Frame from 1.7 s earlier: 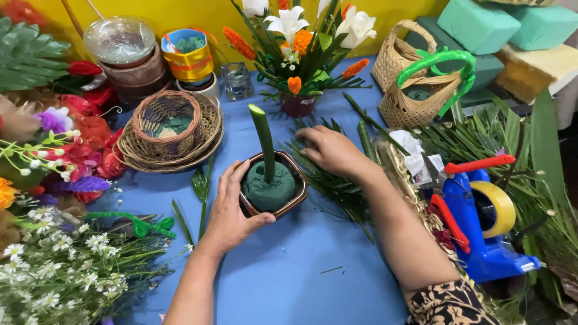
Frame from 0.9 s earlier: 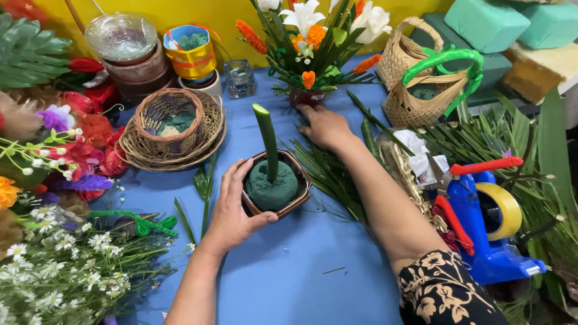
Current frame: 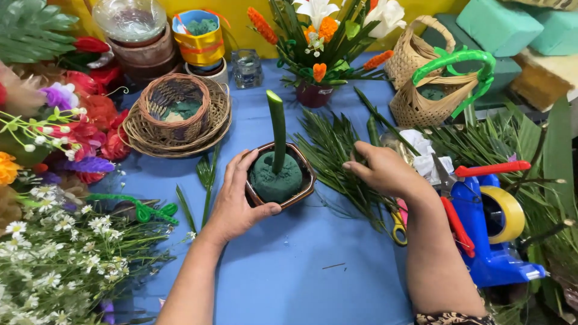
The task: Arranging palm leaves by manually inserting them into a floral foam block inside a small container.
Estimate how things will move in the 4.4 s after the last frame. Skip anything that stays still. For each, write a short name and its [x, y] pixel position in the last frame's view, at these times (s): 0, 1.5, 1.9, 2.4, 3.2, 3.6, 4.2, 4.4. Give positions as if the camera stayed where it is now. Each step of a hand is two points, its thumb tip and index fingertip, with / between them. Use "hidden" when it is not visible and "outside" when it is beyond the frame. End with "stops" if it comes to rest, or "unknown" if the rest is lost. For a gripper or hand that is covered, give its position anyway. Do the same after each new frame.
narrow long-stemmed palm frond: [341, 167] [350, 108] [385, 102] [371, 98] [318, 167] [320, 173] [330, 191] [330, 191]
right hand: [349, 167]/[359, 166] [347, 151]/[340, 125] [353, 136]/[355, 133] [347, 112]/[353, 114] [329, 184]/[331, 165] [328, 184]/[331, 176] [355, 175]/[363, 168] [361, 178]/[369, 173]

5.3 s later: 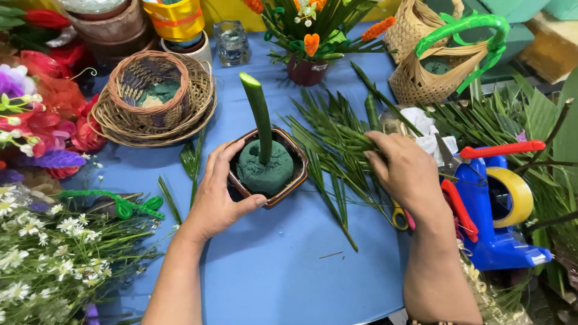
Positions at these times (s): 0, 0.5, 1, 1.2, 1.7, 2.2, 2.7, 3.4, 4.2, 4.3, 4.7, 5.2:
wide fanned palm frond: [356, 140] [362, 142] [415, 100] [428, 98] [384, 89] [358, 78] [351, 80] [339, 77] [360, 88] [362, 91] [356, 90] [357, 84]
right hand: [367, 154]/[369, 133] [382, 157]/[376, 143] [394, 137]/[393, 133] [399, 132]/[398, 127] [363, 103]/[366, 102] [327, 101]/[327, 101] [313, 115]/[310, 118] [302, 126]/[303, 109] [300, 126]/[303, 126] [296, 128]/[300, 131] [299, 128]/[298, 134] [304, 124]/[303, 131]

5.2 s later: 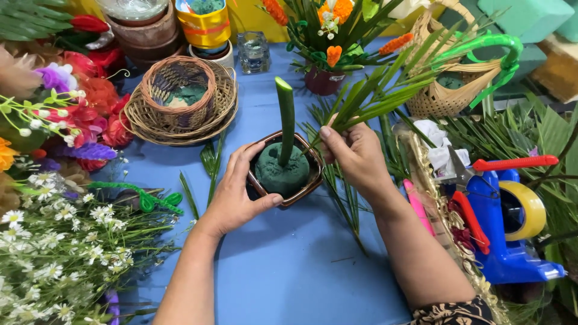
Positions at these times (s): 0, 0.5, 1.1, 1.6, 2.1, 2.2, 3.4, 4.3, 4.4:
wide fanned palm frond: [377, 93] [376, 93] [376, 99] [373, 104] [369, 109] [367, 108] [374, 106] [371, 112] [372, 111]
right hand: [325, 129]/[323, 135] [323, 130]/[322, 135] [321, 132]/[320, 138] [315, 135]/[313, 141] [308, 142]/[307, 150] [304, 145]/[307, 148] [316, 137]/[314, 142] [310, 142]/[308, 149] [310, 143]/[308, 149]

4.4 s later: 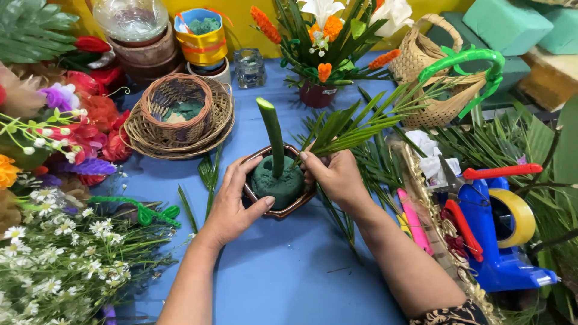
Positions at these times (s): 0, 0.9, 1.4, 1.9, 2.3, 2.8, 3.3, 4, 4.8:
right hand: [304, 155]/[302, 161] [311, 308]/[306, 303] [312, 201]/[316, 195] [305, 169]/[306, 157] [316, 143]/[309, 150] [323, 140]/[316, 147] [319, 141]/[312, 149] [311, 147]/[306, 151] [308, 158]/[304, 159]

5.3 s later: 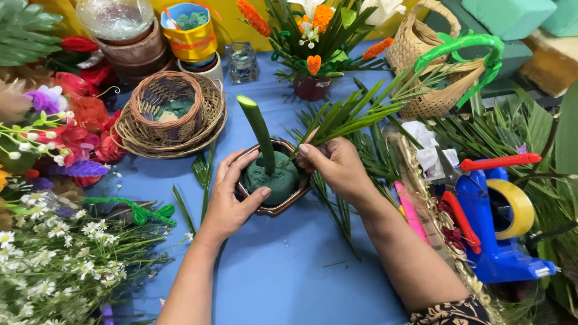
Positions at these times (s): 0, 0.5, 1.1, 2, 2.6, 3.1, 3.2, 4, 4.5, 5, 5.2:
wide fanned palm frond: [354, 114] [364, 110] [366, 114] [357, 118] [348, 122] [348, 120] [348, 119] [345, 124] stops
right hand: [304, 147]/[301, 151] [310, 141]/[307, 146] [311, 144]/[308, 154] [304, 151]/[300, 155] [293, 158]/[292, 152] [296, 155]/[295, 151] [295, 156]/[294, 151] [356, 151]/[364, 129] [370, 141]/[382, 126] [377, 127]/[377, 128] [359, 153]/[368, 145]

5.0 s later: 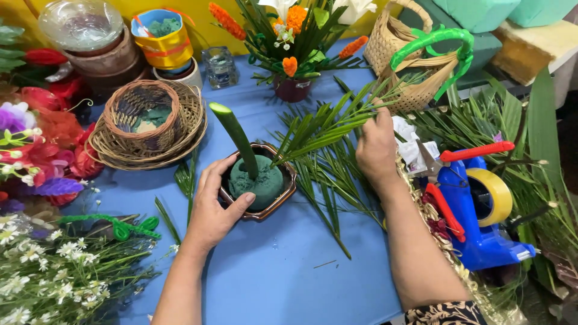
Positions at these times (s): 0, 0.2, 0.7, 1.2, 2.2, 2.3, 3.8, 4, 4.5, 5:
dark green palm frond: [347, 172] [347, 172] [347, 172] [347, 172] [347, 172] [347, 172] [332, 166] [333, 160] [325, 167] [325, 167]
right hand: [357, 125]/[358, 125] [343, 152]/[351, 143] [347, 141]/[355, 140] [352, 135]/[352, 129] [351, 144]/[360, 128] [342, 151]/[348, 144] [340, 151]/[339, 146] [346, 149]/[342, 142] [342, 153]/[331, 141] [335, 181]/[342, 176]

